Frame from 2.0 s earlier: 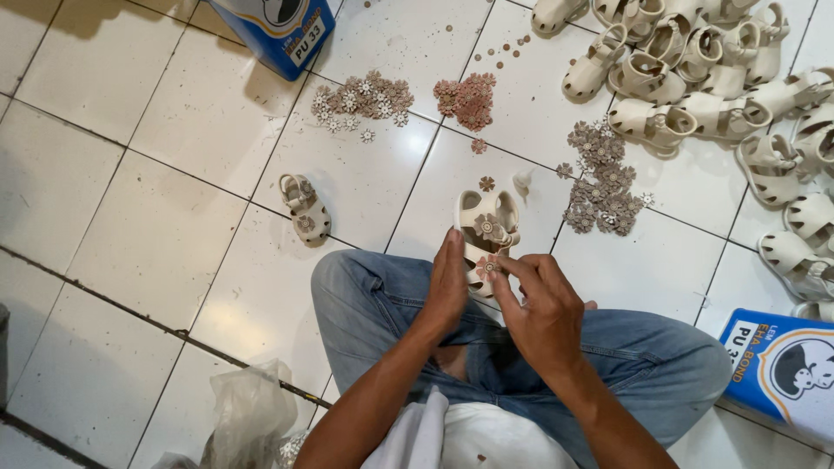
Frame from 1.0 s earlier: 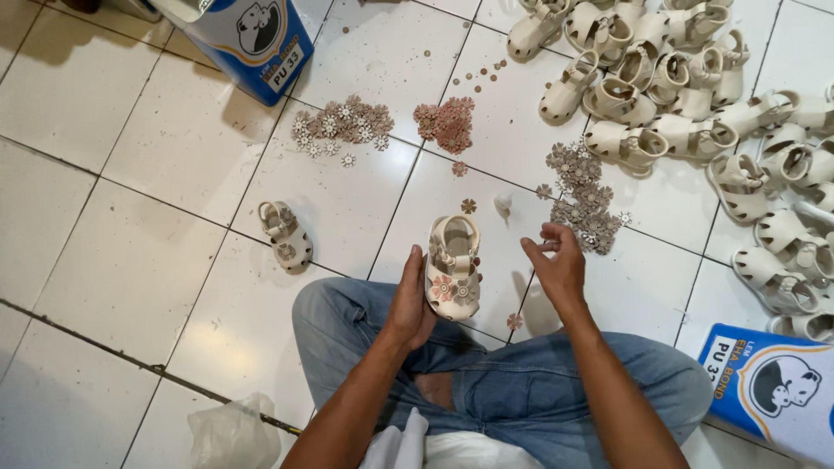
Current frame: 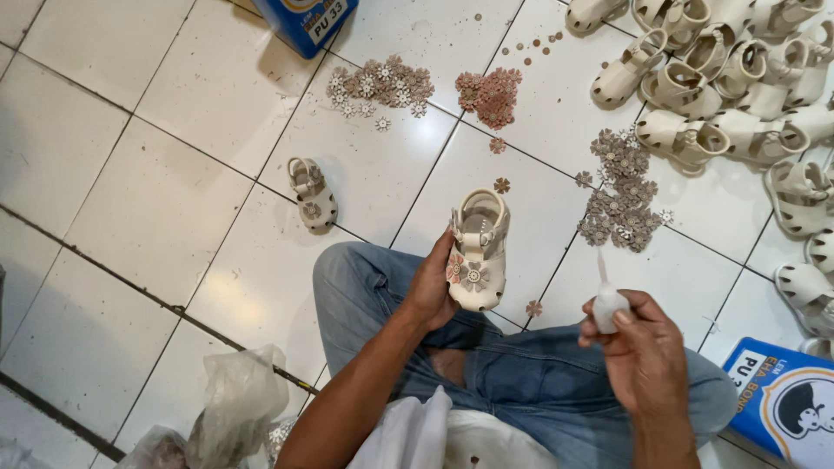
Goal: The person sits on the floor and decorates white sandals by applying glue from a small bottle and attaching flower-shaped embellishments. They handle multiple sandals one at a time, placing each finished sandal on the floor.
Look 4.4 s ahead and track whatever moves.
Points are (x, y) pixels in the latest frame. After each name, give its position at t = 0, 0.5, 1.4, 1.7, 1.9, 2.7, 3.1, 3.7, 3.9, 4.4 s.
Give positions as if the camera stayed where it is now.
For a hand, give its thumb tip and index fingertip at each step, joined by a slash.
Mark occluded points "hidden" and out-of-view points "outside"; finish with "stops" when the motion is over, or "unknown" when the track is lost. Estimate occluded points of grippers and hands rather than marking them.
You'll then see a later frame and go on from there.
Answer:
white child's sandal with flowers: (478, 251) (488, 243) (491, 248) (492, 247) (492, 248) (488, 252) (472, 253) (441, 252) (432, 252) (434, 255)
small white glue bottle: (609, 305) (599, 330) (585, 334) (587, 337) (589, 337) (588, 342) (613, 341) (551, 215) (547, 211) (544, 211)
left hand: (450, 231)/(486, 234) (459, 228)/(496, 228) (461, 232)/(496, 229) (463, 232)/(498, 230) (462, 233)/(497, 231) (461, 235)/(496, 238) (445, 236)/(481, 237) (421, 235)/(453, 236) (410, 235)/(442, 236) (412, 238)/(443, 237)
right hand: (618, 313)/(606, 295) (604, 333)/(621, 310) (589, 341)/(607, 318) (590, 343)/(611, 321) (592, 342)/(611, 320) (588, 353)/(605, 329) (612, 342)/(627, 322) (539, 212)/(553, 205) (535, 211)/(556, 199) (522, 295)/(533, 292)

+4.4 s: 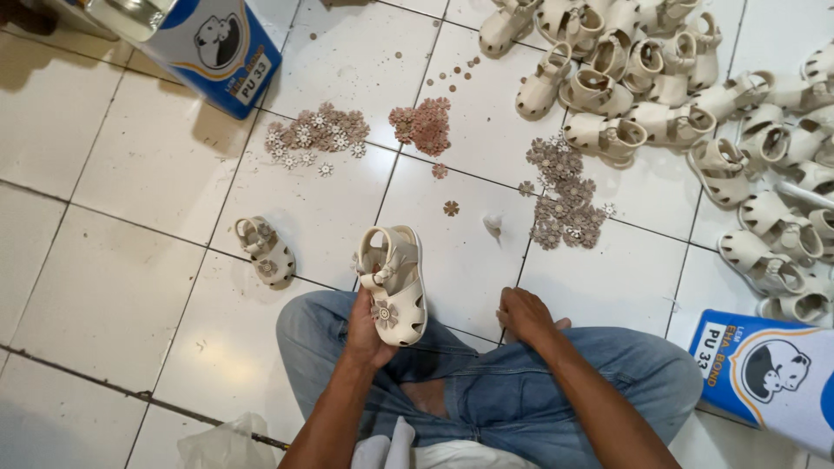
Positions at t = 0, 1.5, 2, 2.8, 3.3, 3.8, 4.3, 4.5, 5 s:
white child's sandal with flowers: (395, 287) (384, 283) (368, 281) (358, 293) (357, 292) (376, 276) (398, 268) (404, 268) (411, 273)
taupe flower embellishment with white center: hidden hidden hidden hidden (418, 220) (426, 223) (470, 285) (465, 294) (447, 297)
small bunch of taupe flower embellishments: hidden (345, 129) (342, 128) (378, 208) (396, 218) stops
left hand: (369, 275)/(400, 268) (357, 273)/(388, 265) (340, 272)/(373, 262) (330, 287)/(363, 274) (330, 285)/(359, 274) (348, 267)/(381, 258) (370, 260)/(404, 253) (377, 260)/(411, 253) (383, 264)/(418, 259)
right hand: (491, 308)/(501, 302) (450, 238)/(452, 235) (368, 175)/(354, 131) (401, 232)/(394, 214) (412, 211)/(414, 203) (432, 212)/(430, 213) (479, 284)/(476, 275) (468, 300)/(467, 274) (461, 299)/(453, 296)

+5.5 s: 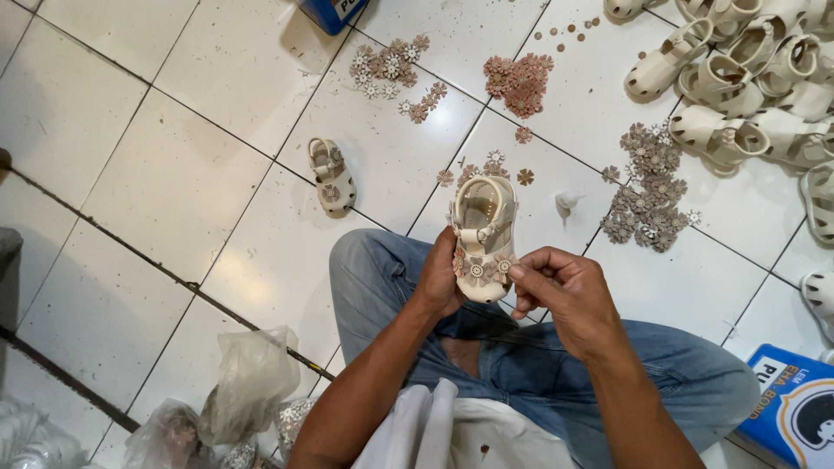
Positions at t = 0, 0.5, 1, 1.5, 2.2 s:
white child's sandal with flowers: (483, 240) (485, 242) (487, 246) (505, 284) (517, 305)
pink flower embellishment: (459, 264) (461, 266) (464, 271) (475, 288) (482, 304)
taupe flower embellishment with white center: (503, 267) (501, 271) (504, 276) (506, 314) (511, 334)
left hand: (456, 224)/(495, 231) (456, 226)/(489, 228) (463, 226)/(492, 229) (498, 245)/(517, 271) (515, 265)/(535, 290)
right hand: (517, 271)/(513, 275) (515, 272)/(513, 276) (508, 278)/(518, 269) (510, 321)/(498, 313) (509, 339)/(506, 351)

